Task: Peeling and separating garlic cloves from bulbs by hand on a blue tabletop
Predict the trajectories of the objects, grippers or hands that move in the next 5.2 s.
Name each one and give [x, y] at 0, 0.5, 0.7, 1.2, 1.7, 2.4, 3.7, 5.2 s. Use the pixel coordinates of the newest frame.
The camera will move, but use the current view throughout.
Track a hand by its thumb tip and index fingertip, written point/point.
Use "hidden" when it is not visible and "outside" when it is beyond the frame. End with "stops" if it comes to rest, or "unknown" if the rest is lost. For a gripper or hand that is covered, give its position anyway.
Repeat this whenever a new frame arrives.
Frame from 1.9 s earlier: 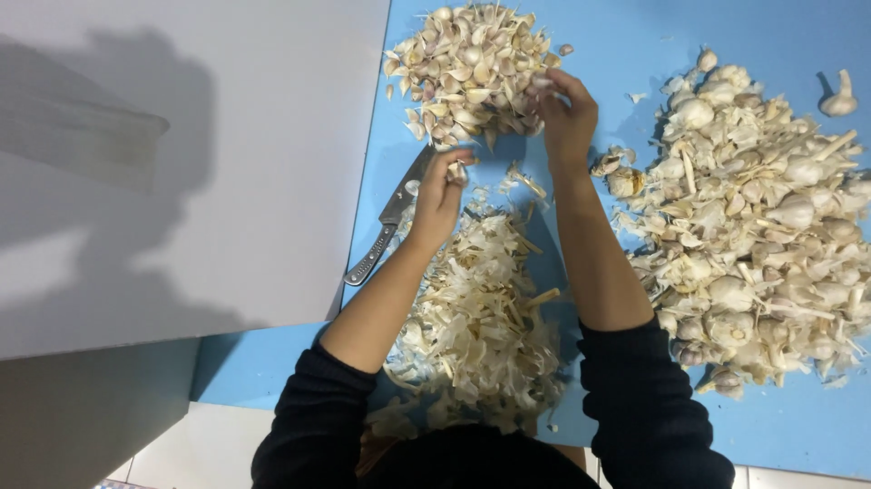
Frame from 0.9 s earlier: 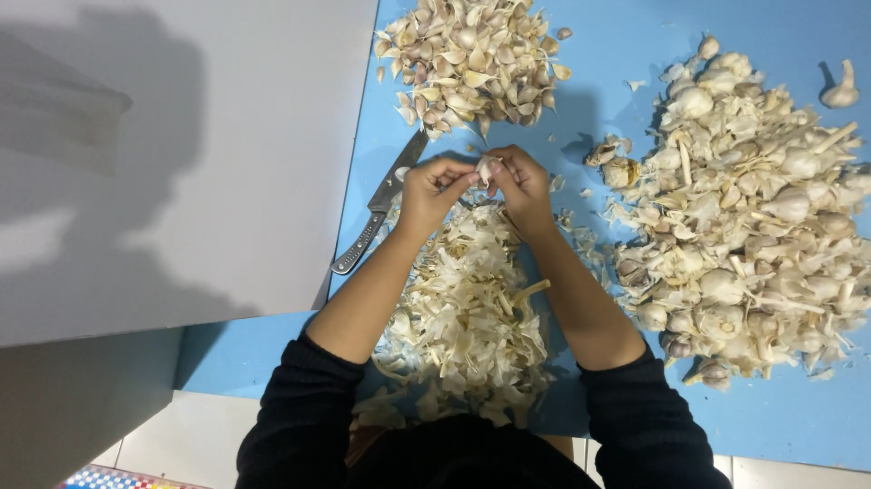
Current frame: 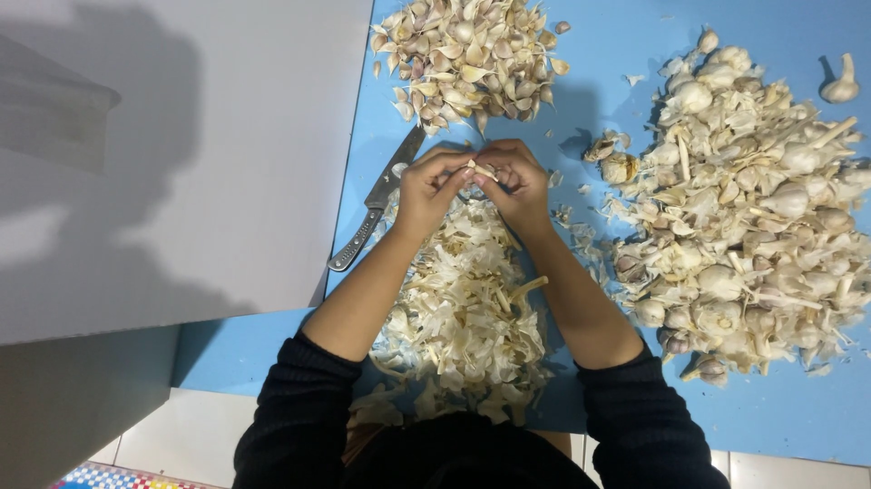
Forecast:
left hand: [469, 168]/[473, 155] [472, 170]/[474, 157] [447, 157]/[462, 176] [461, 163]/[461, 196] [453, 163]/[467, 172] [473, 171]/[463, 156] [471, 168]/[476, 171] [456, 161]/[462, 150]
right hand: [474, 172]/[478, 158] [477, 171]/[481, 157] [471, 173]/[473, 163] [473, 180]/[478, 168] [479, 173]/[482, 160] [480, 170]/[479, 155] [496, 165]/[489, 155] [482, 173]/[474, 155]

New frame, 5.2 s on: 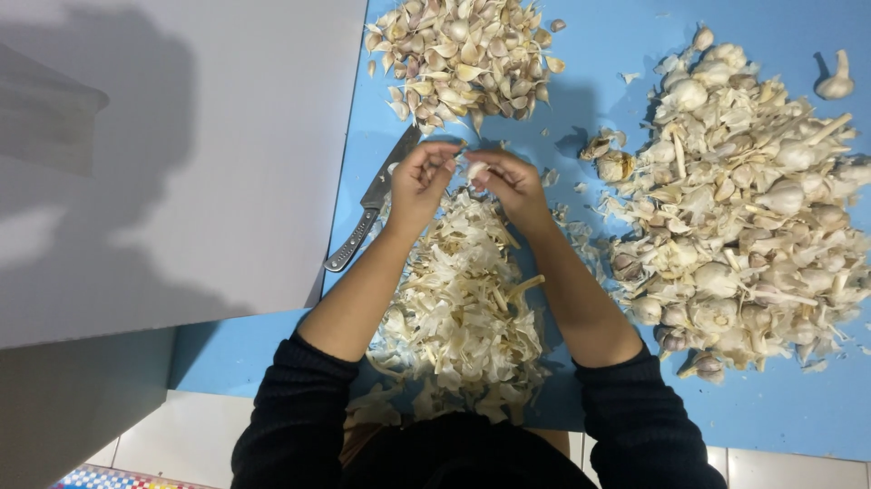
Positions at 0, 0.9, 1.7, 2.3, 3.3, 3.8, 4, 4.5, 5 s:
plump white garlic clove: [478, 171] [521, 67] hidden hidden hidden hidden hidden hidden hidden
small white garlic bulb: hidden hidden hidden hidden [476, 133] [431, 143] [438, 148] [462, 158] [461, 173]
left hand: [452, 160]/[458, 148] [450, 158]/[456, 158] [389, 146]/[394, 140] [434, 159]/[442, 149] [469, 163]/[468, 120] [437, 159]/[420, 139] [445, 162]/[433, 139] [463, 166]/[457, 144] [469, 188]/[459, 167]
right hand: [478, 171]/[470, 153] [517, 70]/[518, 58] [448, 138]/[445, 135] [557, 95]/[530, 57] [460, 144]/[487, 118] [476, 183]/[458, 167] [512, 170]/[482, 165] [474, 170]/[475, 134] [466, 180]/[464, 160]

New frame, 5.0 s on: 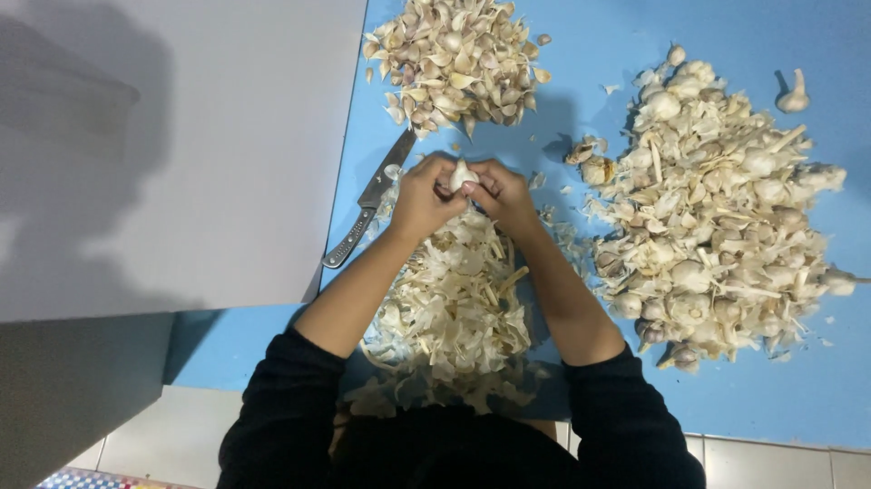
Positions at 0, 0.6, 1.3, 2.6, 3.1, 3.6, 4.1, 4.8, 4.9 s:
small white garlic bulb: [463, 177] [457, 186] [474, 179] [454, 171] [464, 182] [465, 188] stops
left hand: [470, 190]/[461, 171] [462, 198]/[455, 177] [476, 196]/[470, 172] [459, 179]/[455, 150] [455, 183]/[457, 166] [466, 198]/[461, 171] [464, 210]/[458, 186] [456, 188]/[476, 175] [447, 188]/[471, 174]
right hand: [466, 183]/[465, 164] [462, 190]/[465, 174] [465, 191]/[472, 167] [478, 184]/[477, 185] [471, 196]/[469, 166] [460, 207]/[473, 172] [460, 208]/[469, 185] [475, 179]/[472, 177] [482, 182]/[473, 173]

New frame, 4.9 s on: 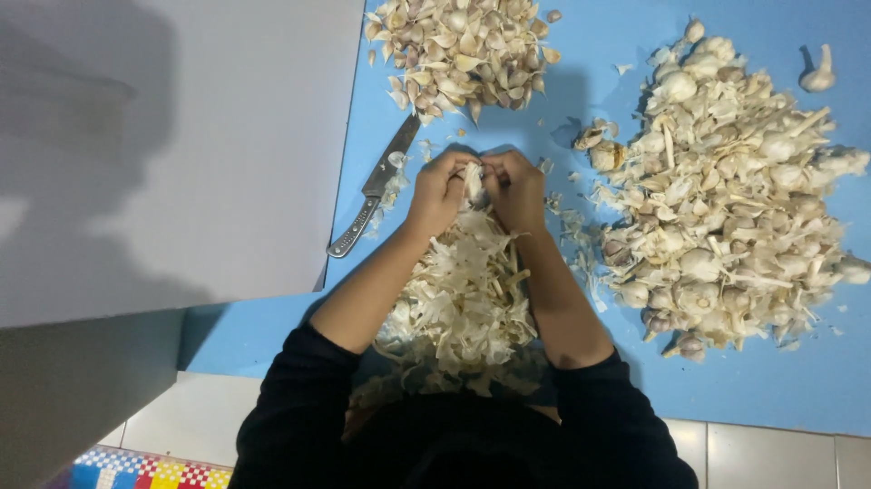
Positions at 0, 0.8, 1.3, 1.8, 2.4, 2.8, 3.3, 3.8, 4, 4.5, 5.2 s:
small white garlic bulb: [472, 179] [467, 216] [460, 217] [428, 148] [450, 170] [449, 168] [448, 169] [443, 172] [442, 171] stops
pale garlic clove: hidden hidden hidden [535, 196] [476, 163] [477, 164] [475, 165] [475, 174] [476, 175] [485, 164] hidden
left hand: [453, 175]/[477, 160] [489, 249]/[484, 215] [469, 235]/[475, 217] [432, 163]/[438, 127] [483, 173]/[478, 139] [485, 175]/[476, 150] [478, 171]/[475, 156] [471, 166]/[473, 157] [470, 167]/[473, 156] [462, 155]/[471, 151] [460, 157]/[469, 153]
right hand: [488, 168]/[479, 159] [497, 238]/[489, 217] [497, 223]/[499, 210] [518, 203]/[522, 180] [481, 157]/[482, 135] [486, 156]/[483, 142] [477, 169]/[479, 151] [480, 174]/[481, 163] [480, 174]/[482, 161] [486, 163]/[487, 148] [471, 255]/[464, 223]

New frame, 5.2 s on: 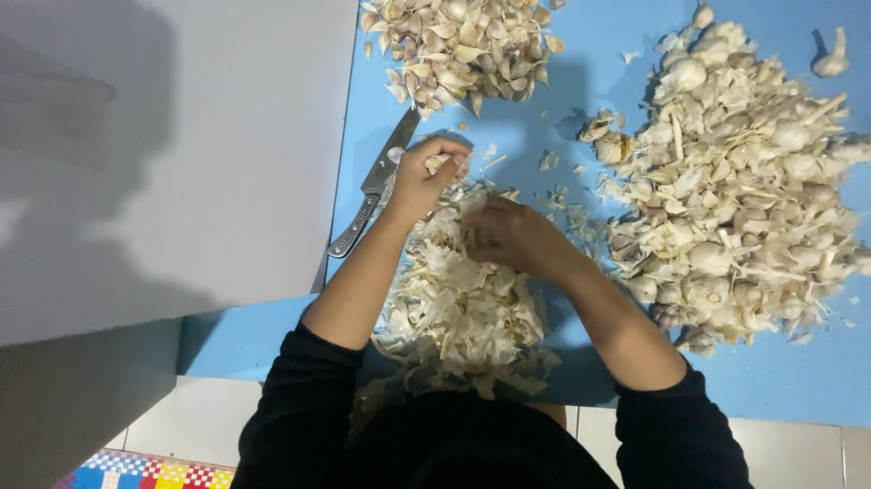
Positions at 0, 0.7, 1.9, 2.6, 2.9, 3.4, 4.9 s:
pale garlic clove: hidden hidden [524, 112] [491, 89] hidden hidden hidden
small cream garlic clove: hidden hidden hidden hidden hidden [493, 147] [474, 160]
right hand: [473, 256]/[465, 223] [484, 226]/[481, 215] [539, 103]/[524, 113] [514, 103]/[503, 96] [535, 103]/[512, 113] [480, 156]/[489, 128] [470, 171]/[475, 148]

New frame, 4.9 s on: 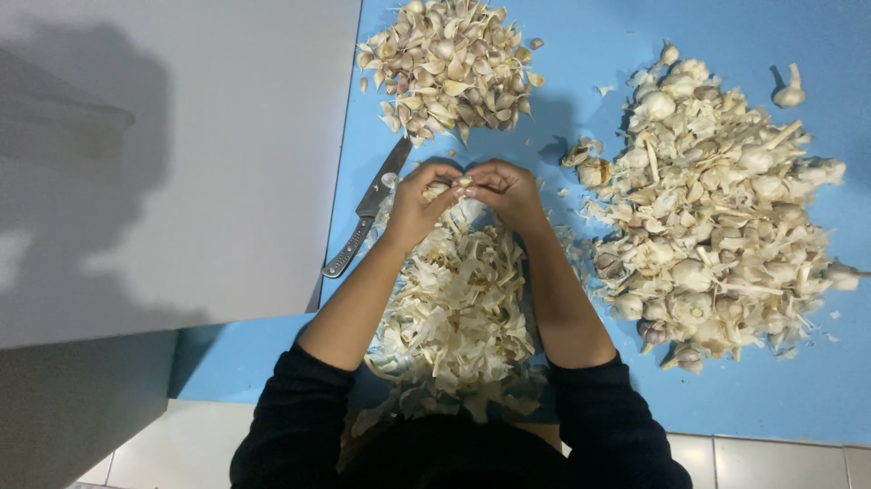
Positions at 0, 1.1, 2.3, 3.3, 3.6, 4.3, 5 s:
small white garlic bulb: [435, 192] [440, 203] [437, 198] [416, 183] [417, 187] [411, 184] [415, 174]
slender pinkish garlic clove: hidden hidden hidden [441, 172] [450, 176] [479, 151] hidden
left hand: [462, 184]/[460, 172] [466, 200]/[463, 188] [461, 191]/[467, 178] [440, 173]/[443, 159] [445, 178]/[440, 161] [422, 165]/[423, 164] [421, 178]/[410, 147]
right hand: [461, 192]/[465, 171] [458, 214]/[468, 194] [455, 195]/[469, 183] [505, 154]/[494, 153] [457, 188]/[457, 171] [499, 154]/[486, 163] [502, 77]/[499, 78]

